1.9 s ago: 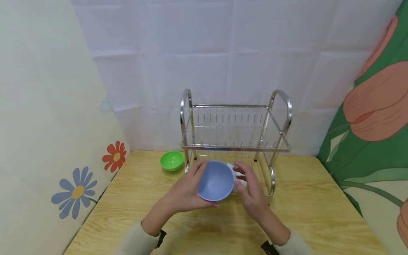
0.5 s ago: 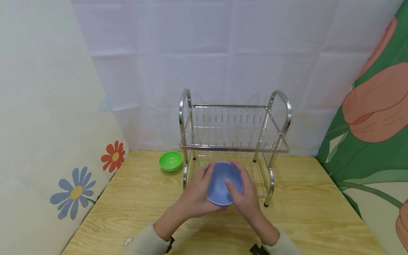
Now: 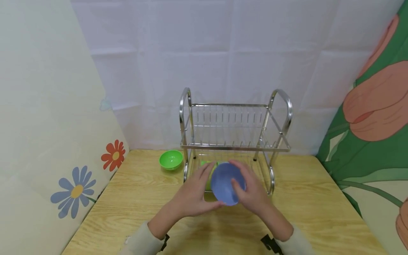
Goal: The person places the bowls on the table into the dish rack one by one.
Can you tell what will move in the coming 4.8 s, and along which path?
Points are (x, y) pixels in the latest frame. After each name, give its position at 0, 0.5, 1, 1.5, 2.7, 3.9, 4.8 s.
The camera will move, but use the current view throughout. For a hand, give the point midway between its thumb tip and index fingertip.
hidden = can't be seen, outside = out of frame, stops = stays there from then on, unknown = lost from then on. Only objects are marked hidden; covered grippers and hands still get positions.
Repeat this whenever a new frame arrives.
blue bowl: (228, 184) (243, 183) (252, 180) (254, 179) (250, 178) (244, 183) (242, 183)
left hand: (222, 184) (195, 167) (184, 138) (189, 114) (193, 98) stops
right hand: (232, 172) (243, 173) (254, 168) (255, 167) (246, 167) (242, 164) (238, 165)

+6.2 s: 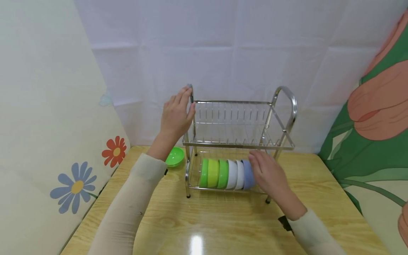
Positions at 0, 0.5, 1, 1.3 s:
left hand: (194, 95) (193, 95) (190, 98) (188, 101)
right hand: (253, 155) (263, 159) (287, 132) (295, 113)

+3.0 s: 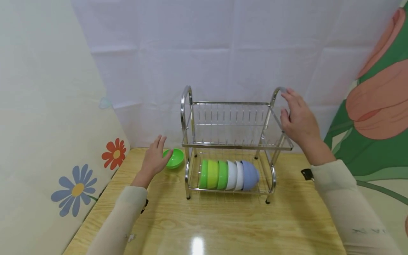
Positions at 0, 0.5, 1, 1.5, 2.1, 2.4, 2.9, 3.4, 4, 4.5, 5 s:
green bowl: (174, 159) (174, 159) (174, 159) (174, 157) (173, 158) (173, 157) (172, 157) (171, 154) (166, 153) stops

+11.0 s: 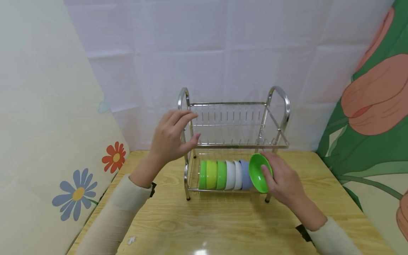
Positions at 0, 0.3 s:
left hand: (199, 124) (196, 112)

